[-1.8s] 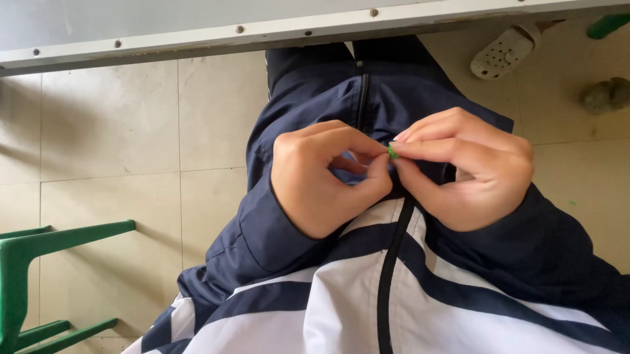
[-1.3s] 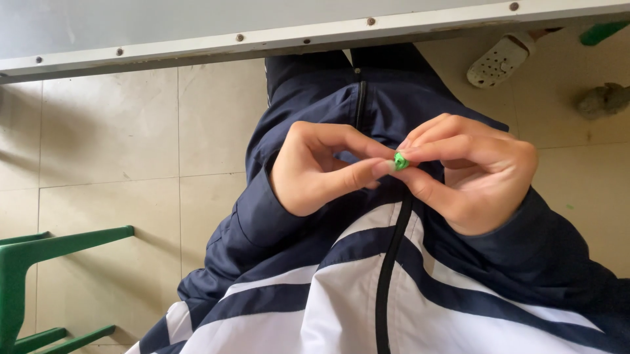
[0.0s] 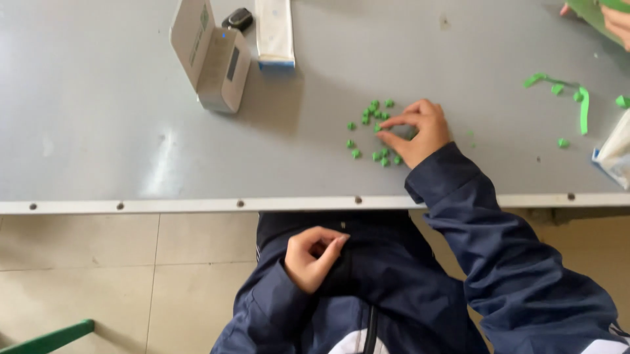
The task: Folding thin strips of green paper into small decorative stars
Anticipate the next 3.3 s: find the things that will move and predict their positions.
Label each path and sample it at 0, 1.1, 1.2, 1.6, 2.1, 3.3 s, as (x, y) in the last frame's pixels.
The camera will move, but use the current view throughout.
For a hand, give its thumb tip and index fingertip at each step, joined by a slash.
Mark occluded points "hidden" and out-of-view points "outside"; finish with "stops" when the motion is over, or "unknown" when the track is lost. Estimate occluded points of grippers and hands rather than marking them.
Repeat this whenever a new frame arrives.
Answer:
left hand: (342, 239)/(346, 240) (366, 124)/(355, 135) (362, 120)/(353, 134) (366, 124)/(363, 132) (312, 126)/(315, 126) (366, 230)/(351, 244)
right hand: (377, 132)/(383, 126) (495, 136)/(496, 133) (498, 134)/(499, 134) (571, 113)/(577, 111) (557, 113)/(562, 107) (568, 68)/(573, 69)

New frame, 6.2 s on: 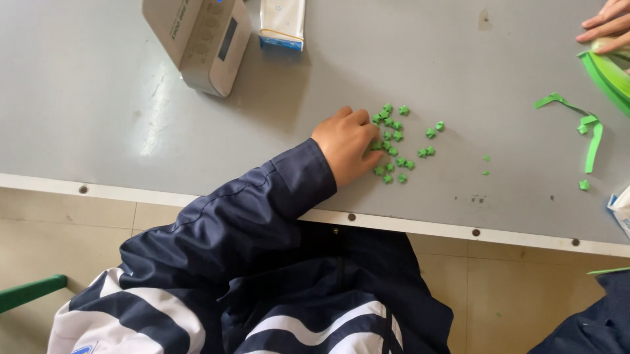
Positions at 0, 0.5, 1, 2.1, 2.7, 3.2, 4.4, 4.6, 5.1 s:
small green paper star: (376, 147) (380, 151) (386, 158) (390, 155) (431, 148) (585, 147) stops
green paper strip: hidden hidden (587, 235) (291, 165) (307, 175) (303, 184) (328, 347) (323, 300) (326, 242)
green paper strip: hidden hidden (586, 236) (293, 165) (310, 182) (306, 181) (351, 292) (342, 279) (334, 246)
left hand: (378, 154)/(370, 141) (371, 126)/(371, 125) (349, 140)/(350, 127) (296, 175)/(293, 172) (304, 181)/(302, 182) (301, 188)/(300, 194) (343, 320)/(350, 296) (337, 270)/(339, 248) (342, 214)/(338, 214)

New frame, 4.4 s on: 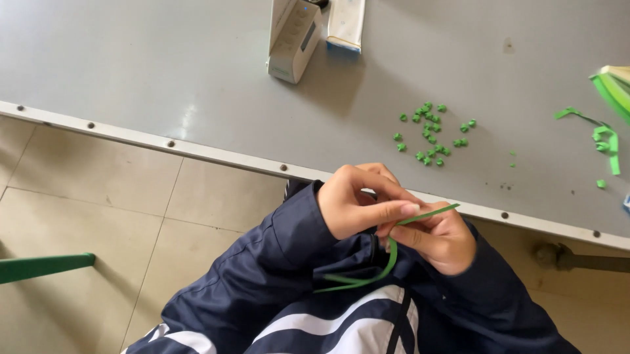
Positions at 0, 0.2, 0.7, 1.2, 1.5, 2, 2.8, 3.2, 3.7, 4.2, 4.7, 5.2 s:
green paper strip: (393, 246) (384, 222) (379, 192) (397, 180) (390, 161) (350, 134) (338, 165) (354, 144) (325, 193) (363, 213) (396, 242) (395, 270)
green paper strip: (393, 246) (383, 239) (373, 218) (386, 206) (384, 181) (351, 153) (344, 160) (315, 161) (330, 125) stops
left hand: (414, 210)/(416, 199) (399, 194)/(399, 181) (397, 164)/(392, 166) (406, 150)/(399, 164) (391, 148)/(388, 134) (349, 133)/(351, 118) (338, 152)/(341, 139) (307, 123)/(306, 114) (331, 178)/(333, 186) (354, 239)/(382, 213) (396, 264)/(402, 243) (393, 264)/(399, 245)
right hand: (391, 228)/(382, 230) (377, 210)/(373, 212) (389, 193)/(381, 195) (399, 179)/(391, 187) (394, 151)/(393, 151) (355, 137)/(354, 134) (341, 151)/(346, 146) (360, 120)/(369, 116) (340, 167)/(325, 157) (406, 222)/(398, 217) (417, 271)/(406, 263) (418, 282)/(402, 279)

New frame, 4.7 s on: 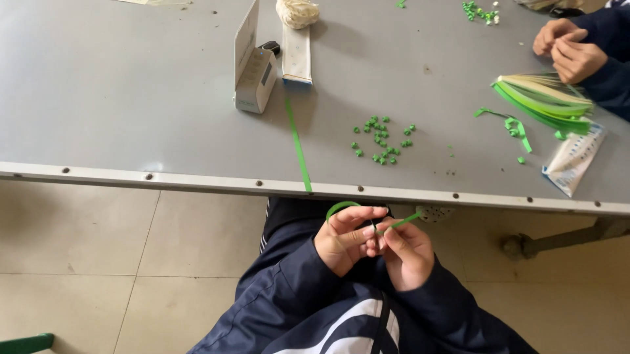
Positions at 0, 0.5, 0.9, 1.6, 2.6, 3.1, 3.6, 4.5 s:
green paper strip: (366, 212) (370, 238) (374, 247) (395, 266) (393, 259) (391, 259) (389, 253) (379, 250)
left hand: (370, 232)/(371, 212) (368, 232)/(371, 219) (380, 253)/(375, 241) (387, 280)/(389, 270) (382, 266)/(380, 266) (400, 290)/(400, 260) (382, 279)/(389, 250) (376, 261)/(375, 249)
right hand: (388, 232)/(378, 228) (390, 239)/(378, 244) (395, 274)/(388, 284) (388, 271)/(389, 286) (386, 263)/(390, 258) (391, 253)/(396, 247) (388, 251)/(392, 243) (378, 249)/(382, 243)

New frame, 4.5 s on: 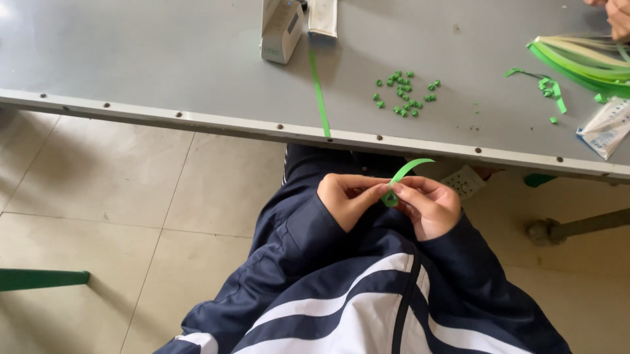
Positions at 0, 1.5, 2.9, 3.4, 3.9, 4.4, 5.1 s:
green paper strip: (394, 183) (393, 181) (397, 185) (402, 181) (409, 173) (417, 169) (425, 158)
left hand: (389, 187)/(390, 178) (386, 184)/(385, 182) (393, 193)/(386, 180) (398, 198)/(382, 186) (401, 203)/(387, 191) (404, 203)/(397, 191) (405, 203)/(400, 198)
right hand: (393, 186)/(397, 182) (399, 190)/(404, 188) (405, 181)/(398, 182) (397, 176)/(402, 187) (404, 168)/(404, 175) (413, 163)/(412, 167) (414, 160)/(408, 165)

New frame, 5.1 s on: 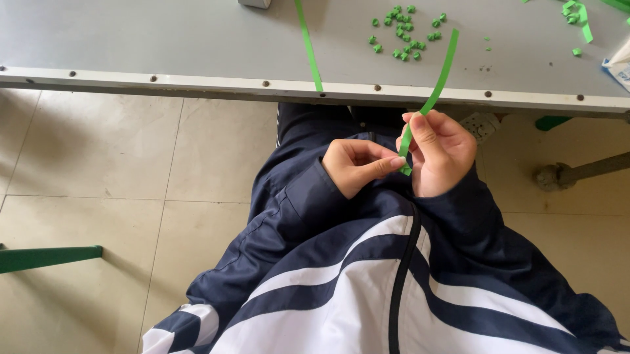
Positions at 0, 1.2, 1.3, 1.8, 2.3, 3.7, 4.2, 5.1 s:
green paper strip: (425, 111) (384, 130) (382, 129) (383, 131) (392, 128) (386, 134) (385, 133) (379, 136)
left hand: (404, 163)/(399, 157) (388, 143)/(382, 138) (387, 141)/(382, 138) (386, 140)/(382, 138) (395, 157)/(390, 149) (391, 153)/(384, 137) (388, 140)/(386, 140) (382, 140)/(380, 141)
right hand: (413, 115)/(407, 120) (398, 149)/(395, 146) (399, 148)/(396, 145) (396, 144)/(393, 145) (393, 139)/(394, 143) (396, 155)/(398, 145) (390, 154)/(397, 142) (389, 156)/(391, 149)

